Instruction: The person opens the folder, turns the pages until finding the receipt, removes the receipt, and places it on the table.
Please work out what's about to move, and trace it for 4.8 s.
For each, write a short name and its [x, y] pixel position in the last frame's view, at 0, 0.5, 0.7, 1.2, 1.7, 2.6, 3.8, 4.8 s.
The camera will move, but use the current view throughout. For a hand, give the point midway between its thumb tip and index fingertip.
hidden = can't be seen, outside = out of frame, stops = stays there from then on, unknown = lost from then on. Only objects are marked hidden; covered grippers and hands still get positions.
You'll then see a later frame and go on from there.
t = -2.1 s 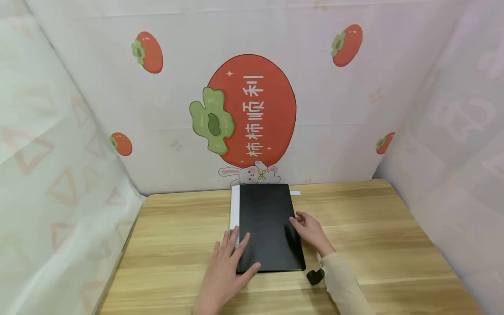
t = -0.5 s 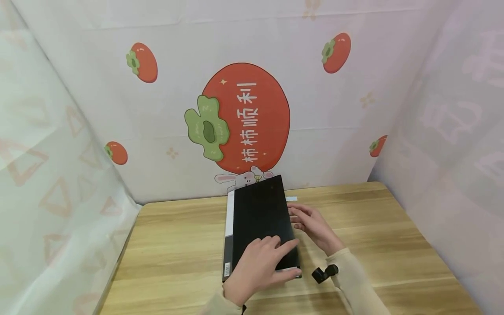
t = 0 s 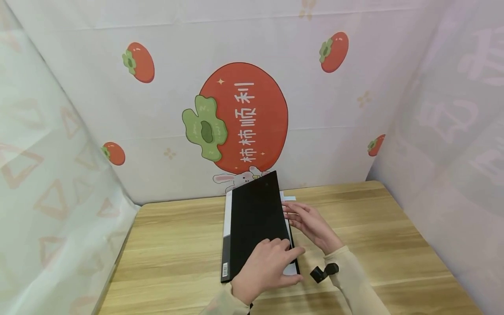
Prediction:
black folder: [257, 225] [257, 225] [258, 225] [252, 221] [238, 215] [223, 226] [218, 230] [219, 234]
left hand: [303, 269] [292, 262] [290, 260] [282, 257] [255, 251] [203, 248] [146, 256] [137, 271]
right hand: [287, 204] [287, 205] [288, 205] [294, 215] [296, 223] [297, 227] [295, 224] [294, 225]

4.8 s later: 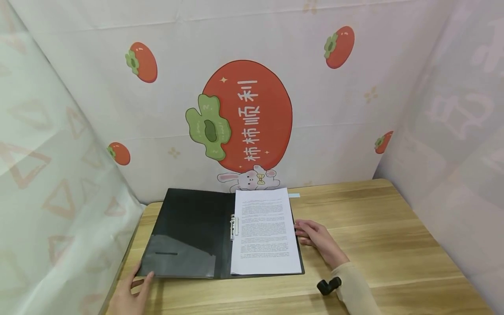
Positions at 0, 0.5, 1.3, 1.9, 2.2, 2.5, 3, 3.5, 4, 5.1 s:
printed white page: [265, 231] [265, 231] [261, 229] [255, 231] [252, 231] [251, 230] [248, 227] [251, 220] [251, 226] [258, 218]
left hand: [142, 270] [156, 277] [162, 281] [171, 257] [213, 244] [243, 236] [275, 230] [280, 233] [279, 241] [273, 249]
right hand: [299, 224] [298, 222] [295, 223] [296, 217] [295, 212] [294, 208] [287, 208] [283, 211] [282, 213] [284, 217]

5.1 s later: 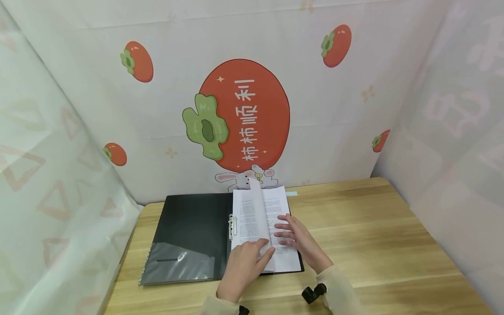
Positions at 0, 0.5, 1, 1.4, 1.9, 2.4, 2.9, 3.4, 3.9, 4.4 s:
printed white page: [255, 221] [251, 221] [240, 224] [230, 227] [221, 228] [213, 230] stops
printed white page: [275, 228] [275, 228] [275, 228] [275, 228] [275, 228] [275, 228] [275, 228] [264, 225] [265, 222] [267, 220]
left hand: [272, 249] [259, 252] [240, 252] [226, 253] [211, 254] [196, 255] [195, 257] [194, 259] [194, 264] [196, 265]
right hand: [283, 217] [286, 219] [291, 221] [300, 222] stops

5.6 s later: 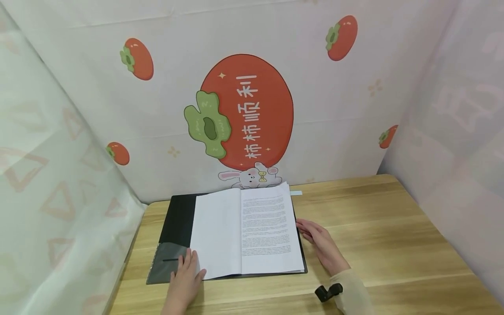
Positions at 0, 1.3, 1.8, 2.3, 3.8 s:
printed white page: [269, 228] [265, 226] [261, 221] [256, 220] [244, 224]
right hand: [302, 222] [290, 220] [281, 219] [276, 219] [306, 221]

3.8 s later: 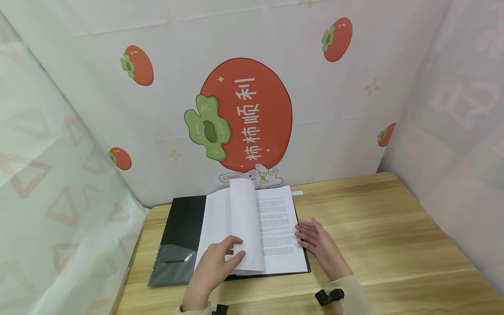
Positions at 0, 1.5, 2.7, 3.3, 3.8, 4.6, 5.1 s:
printed white page: [246, 224] [224, 233] stops
printed white page: [276, 230] [276, 230] [268, 232] [268, 228] stops
left hand: [243, 252] [209, 261] [199, 269] stops
right hand: [307, 221] [300, 221] [299, 220] [298, 224] stops

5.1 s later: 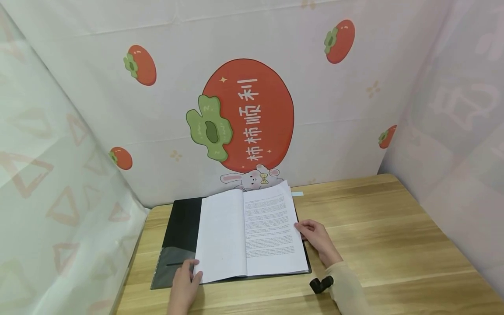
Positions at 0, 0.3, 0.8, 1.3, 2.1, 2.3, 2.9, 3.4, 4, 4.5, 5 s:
printed white page: [271, 228] [271, 228] [269, 228] [265, 230] [260, 224] [259, 224] [257, 223] [257, 223] [257, 224] [249, 226] [239, 228]
left hand: [198, 270] [197, 269] [199, 264] [219, 256] [278, 259] [279, 262] [276, 265] [274, 266] [266, 263] [251, 262] [234, 263]
right hand: [297, 227] [296, 225] [290, 219] [282, 221] [264, 226] [262, 226] [258, 227] [257, 228] [265, 224] [288, 223] [297, 222]

